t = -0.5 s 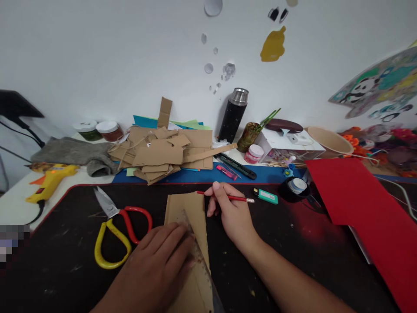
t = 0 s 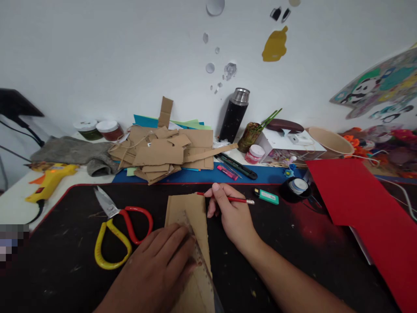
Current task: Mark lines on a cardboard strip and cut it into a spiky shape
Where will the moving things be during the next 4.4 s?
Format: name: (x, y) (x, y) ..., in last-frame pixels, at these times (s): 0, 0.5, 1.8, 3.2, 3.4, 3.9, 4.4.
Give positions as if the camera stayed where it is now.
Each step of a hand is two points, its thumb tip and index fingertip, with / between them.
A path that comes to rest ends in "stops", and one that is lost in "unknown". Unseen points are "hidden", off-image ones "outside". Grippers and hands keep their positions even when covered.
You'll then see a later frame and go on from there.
clear plastic ruler: (199, 261) (196, 258) (197, 249) stops
left hand: (190, 254)/(197, 240) (190, 253)/(193, 227) (191, 249)/(191, 221) stops

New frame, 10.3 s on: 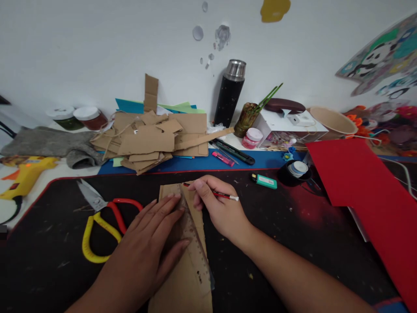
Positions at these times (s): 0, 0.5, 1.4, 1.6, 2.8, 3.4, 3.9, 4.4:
red pencil: (212, 191) (212, 193) (208, 191) (207, 192) (216, 201) (221, 198) (218, 189) (218, 187)
clear plastic ruler: (192, 237) (192, 237) (192, 236) (191, 237) (191, 236) (192, 237) (188, 254) (199, 245)
wide brown cardboard strip: (181, 251) (181, 251) (181, 251) (181, 251) (181, 251) (181, 251) (181, 251) (199, 249)
left hand: (186, 239)/(184, 212) (185, 238)/(185, 213) (183, 236)/(186, 215) (183, 235)/(186, 215) (184, 237)/(185, 215) (185, 237)/(186, 215) (169, 233)/(162, 229) (180, 251)/(180, 259)
right hand: (192, 180)/(189, 193) (194, 180)/(189, 193) (189, 182)/(190, 195) (188, 183)/(189, 195) (193, 181)/(197, 209) (200, 177)/(199, 202) (202, 178)/(202, 192) (201, 178)/(199, 186)

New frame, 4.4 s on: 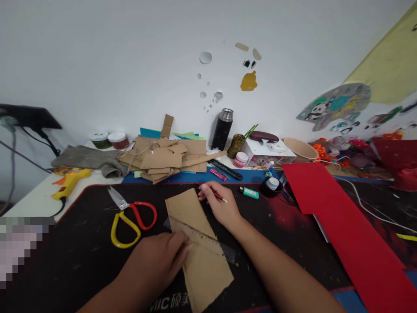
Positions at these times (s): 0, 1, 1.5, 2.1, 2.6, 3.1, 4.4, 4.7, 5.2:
clear plastic ruler: (198, 239) (204, 238) (201, 238) (201, 231) (194, 237) (187, 238) (189, 236) stops
left hand: (183, 242)/(182, 250) (183, 233)/(192, 229) (166, 228)/(185, 224) (168, 225)/(185, 216) (179, 225)/(187, 212) (182, 228)/(187, 215) (185, 230)/(185, 212) stops

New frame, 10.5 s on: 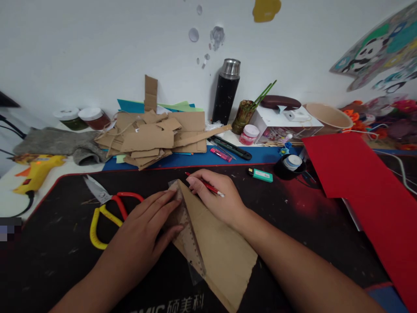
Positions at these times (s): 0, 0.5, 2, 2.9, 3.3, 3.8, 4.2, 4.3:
red pencil: (205, 184) (206, 184) (201, 186) (201, 187) (202, 189) (206, 194) (209, 196) (209, 197)
right hand: (189, 178)/(186, 186) (189, 178)/(186, 186) (184, 179)/(185, 192) (183, 181)/(185, 194) (185, 181)/(185, 195) (188, 181)/(190, 201) (187, 183)/(194, 208) (186, 183)/(194, 209)

